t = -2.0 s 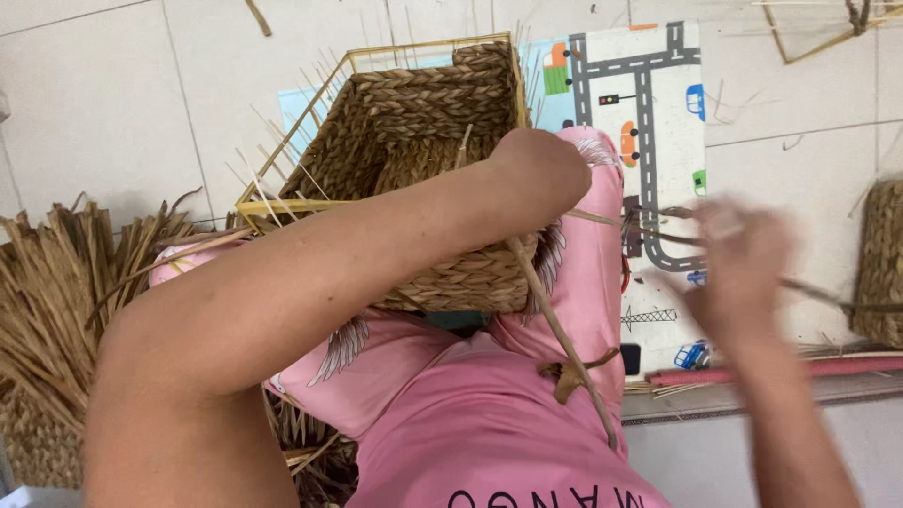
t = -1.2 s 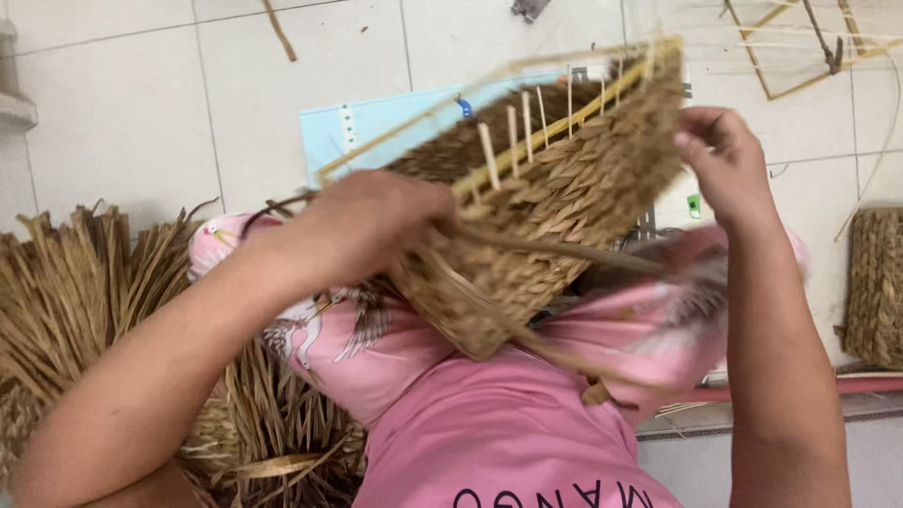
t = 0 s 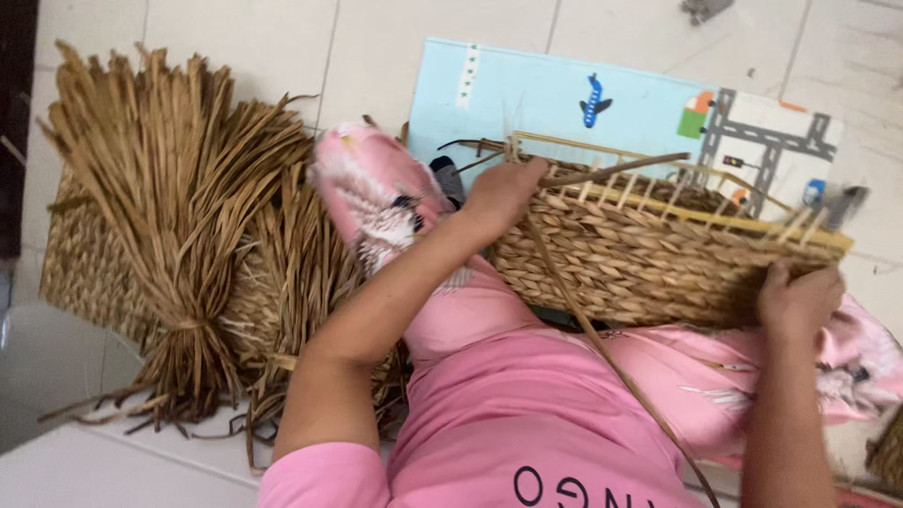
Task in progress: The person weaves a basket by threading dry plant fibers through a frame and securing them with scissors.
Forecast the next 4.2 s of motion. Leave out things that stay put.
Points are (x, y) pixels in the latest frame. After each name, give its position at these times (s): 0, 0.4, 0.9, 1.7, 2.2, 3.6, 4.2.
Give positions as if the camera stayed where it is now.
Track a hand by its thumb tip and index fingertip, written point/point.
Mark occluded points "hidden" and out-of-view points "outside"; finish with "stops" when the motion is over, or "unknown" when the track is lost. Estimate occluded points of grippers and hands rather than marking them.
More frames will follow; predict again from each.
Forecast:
woven basket with yellow frame: (663, 243) (657, 250) (652, 246) (652, 246) (652, 246) (679, 245) (682, 245)
dry plant fiber strand: hidden hidden hidden (404, 194) (653, 235) (636, 345) (692, 329)
left hand: (527, 189)/(533, 178) (532, 200)/(543, 190) (338, 201)/(318, 202) (454, 235)/(453, 227) (455, 178)/(462, 166) (517, 211)/(520, 205) (540, 215)/(554, 198)
right hand: (750, 260)/(782, 269) (612, 198)/(612, 195) (824, 224)/(812, 231) (555, 309)/(543, 301) (787, 315)/(813, 286) (541, 222)/(543, 214) (573, 225)/(573, 221)

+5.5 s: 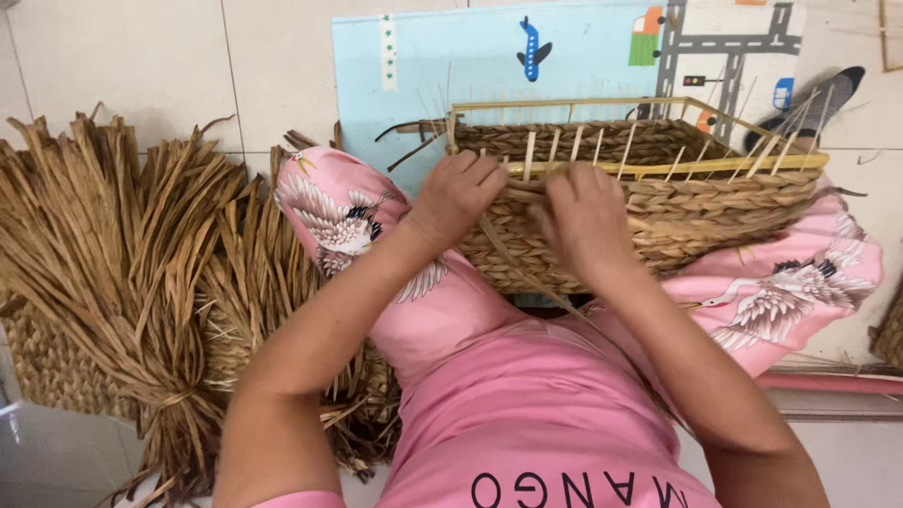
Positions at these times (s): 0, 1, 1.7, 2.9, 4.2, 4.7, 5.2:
woven basket with yellow frame: (635, 198) (626, 209) (628, 202) (623, 211) (606, 213) stops
dry plant fiber strand: (677, 195) (682, 266) (694, 230) (657, 200) (664, 224) (685, 204) (675, 206)
left hand: (487, 182)/(493, 170) (495, 184)/(495, 176) (492, 196)/(507, 184) (497, 179)/(502, 169) (502, 183)/(503, 182) (515, 184)/(513, 177) (512, 185)/(512, 175)
right hand: (527, 217)/(542, 199) (502, 215)/(506, 207) (557, 224)/(576, 225) (521, 174)/(520, 176) (525, 227)/(535, 211) (562, 174)/(563, 167) (534, 200)/(531, 216)

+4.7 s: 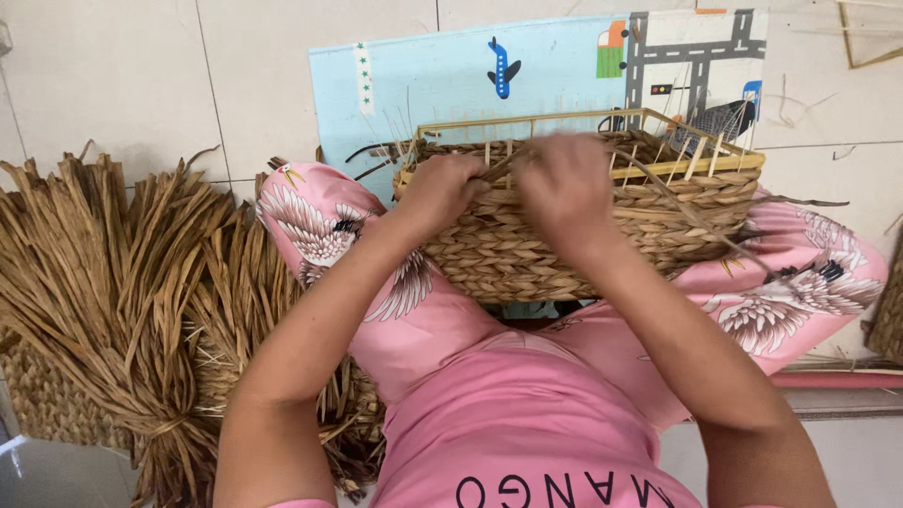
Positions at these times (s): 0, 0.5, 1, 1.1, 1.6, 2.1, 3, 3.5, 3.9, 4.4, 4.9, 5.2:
dry plant fiber strand: (649, 195) (642, 198) (637, 203) (633, 233) (640, 245) (663, 192) (676, 167) (680, 176) (675, 173) (686, 170) (677, 215) (671, 237)
left hand: (487, 187)/(485, 180) (484, 188)/(483, 179) (479, 192)/(481, 182) (481, 188)/(482, 180) (484, 177)/(482, 168) (505, 192)/(506, 180) (495, 185)/(500, 180) (508, 169)/(510, 152) (513, 179)/(519, 173) (524, 176)/(521, 172) (513, 187)/(513, 179) (513, 180)/(519, 170)
right hand: (526, 173)/(525, 166) (506, 202)/(505, 217) (498, 202)/(492, 210) (501, 217)/(497, 213) (532, 202)/(531, 194) (555, 182)/(558, 173) (551, 191)/(553, 176) (585, 195)/(597, 191) (539, 214)/(548, 201) (554, 193)/(554, 187) (540, 181)/(525, 164) (536, 210)/(537, 210)

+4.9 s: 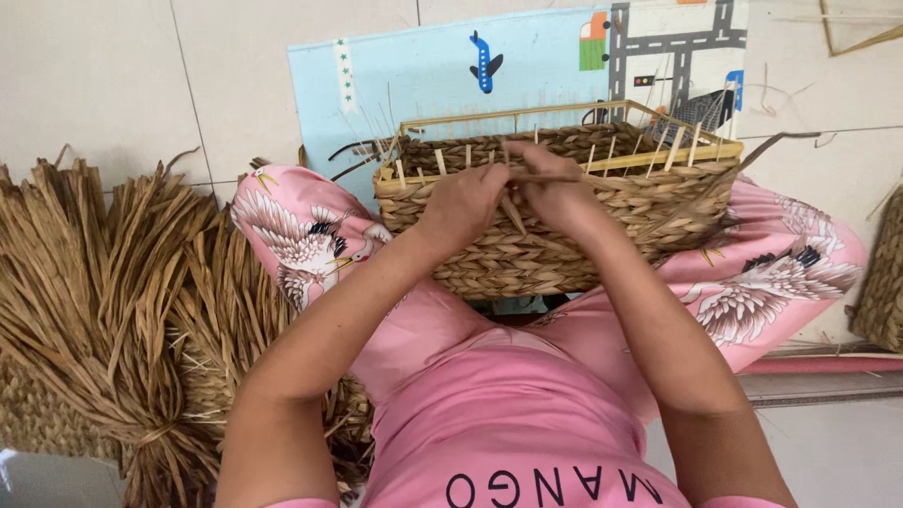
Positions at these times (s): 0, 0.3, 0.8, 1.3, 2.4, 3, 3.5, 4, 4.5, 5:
woven basket with yellow frame: (557, 202) (553, 204) (550, 202) (542, 189) (538, 204) (550, 203) (554, 210) (554, 203) (553, 203) (548, 209)
dry plant fiber strand: (663, 212) (657, 234) (632, 222) (578, 164) hidden hidden hidden hidden hidden hidden
dry plant fiber strand: hidden hidden hidden hidden (395, 230) (654, 210) (658, 200) (660, 207) (616, 142) (616, 145)
left hand: (500, 186)/(501, 178) (501, 179)/(506, 169) (504, 175)/(509, 167) (220, 225)/(220, 230) (154, 195)/(176, 195) (527, 196)/(530, 193) (494, 213)/(505, 202) (502, 181)/(512, 164) (518, 181)/(514, 173) (512, 183)/(509, 172)
right hand: (528, 180)/(513, 163) (524, 209)/(525, 209) (523, 186)/(541, 186) (547, 167)/(566, 163) (618, 233)/(596, 208) (547, 209)/(550, 190) (534, 197)/(540, 185) (529, 231)/(537, 211) (598, 163)/(624, 138) (542, 180)/(531, 181)

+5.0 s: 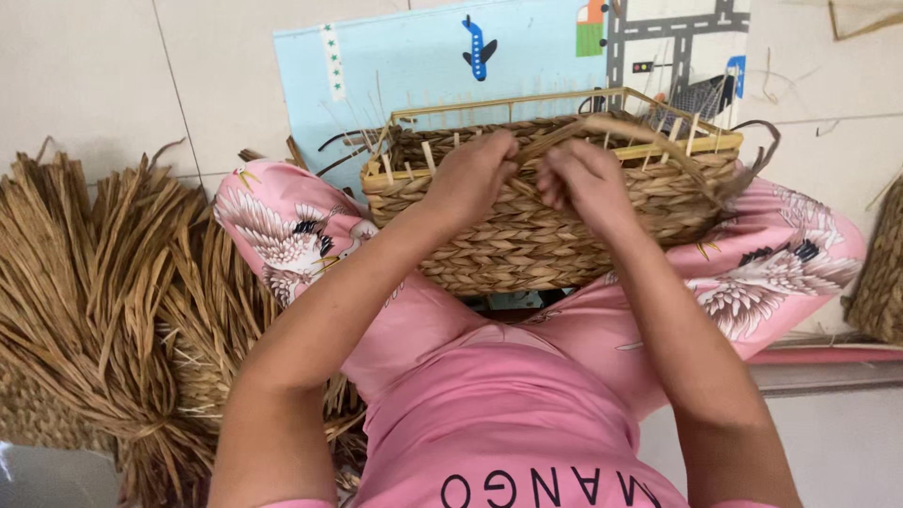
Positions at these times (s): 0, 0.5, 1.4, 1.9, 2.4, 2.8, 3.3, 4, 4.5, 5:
dry plant fiber strand: (621, 127) (672, 138) (692, 181) (690, 153) (652, 142) (649, 170) (671, 233) (653, 256) (650, 264) (638, 254)
left hand: (514, 168)/(510, 157) (529, 159)/(527, 159) (529, 164)/(538, 150) (539, 181)/(535, 167) (541, 175)/(539, 168) (530, 182)/(535, 179) (516, 197)/(520, 191) (513, 199)/(507, 203) (512, 185)/(515, 195) (499, 186)/(515, 188)
right hand: (544, 165)/(533, 167) (578, 165)/(578, 161) (737, 161)/(765, 152) (599, 145)/(597, 139) (579, 195)/(586, 186) (558, 196)/(563, 174) (533, 206)/(541, 199) (529, 218)/(534, 204) (530, 215)/(533, 206) (529, 225)/(534, 211)

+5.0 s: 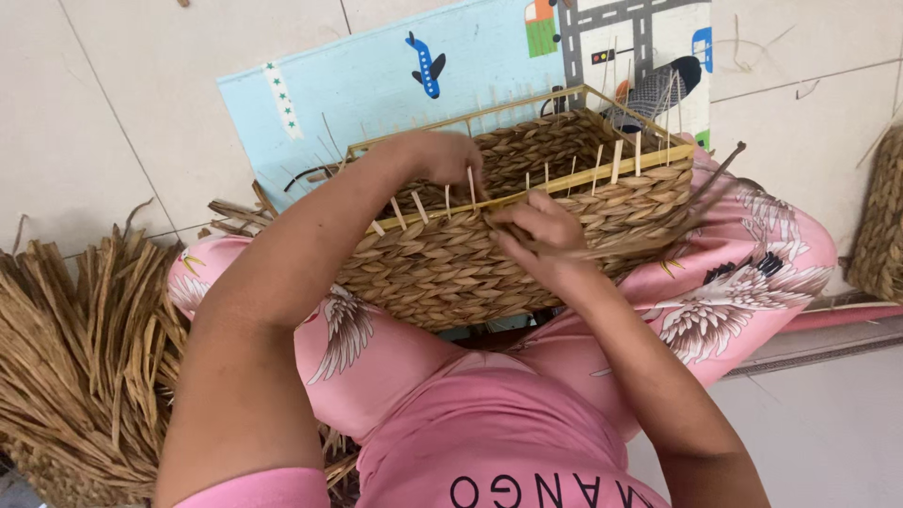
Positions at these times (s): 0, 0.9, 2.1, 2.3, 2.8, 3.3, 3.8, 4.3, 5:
woven basket with yellow frame: (511, 214) (508, 213) (495, 211) (486, 211) (474, 222) (469, 228) (463, 232) (458, 238) (477, 229)
dry plant fiber strand: (614, 250) (350, 135) (401, 139) (394, 137) (378, 144) (352, 152) (352, 152) (392, 145) (676, 236)
left hand: (465, 196)/(483, 193) (268, 78)/(270, 78) (531, 155)/(501, 173) (521, 150)/(491, 167) (509, 196)/(499, 167) (464, 215)/(470, 181) (444, 213)/(448, 191) (470, 270)/(484, 266) (475, 196)/(481, 192)
right hand: (496, 238)/(497, 224) (586, 236)/(593, 206) (634, 171)/(673, 135) (610, 171)/(650, 138) (604, 199)/(644, 162) (609, 206)/(642, 160) (508, 223)/(503, 203) (486, 226)/(485, 201) (677, 277)/(693, 237)

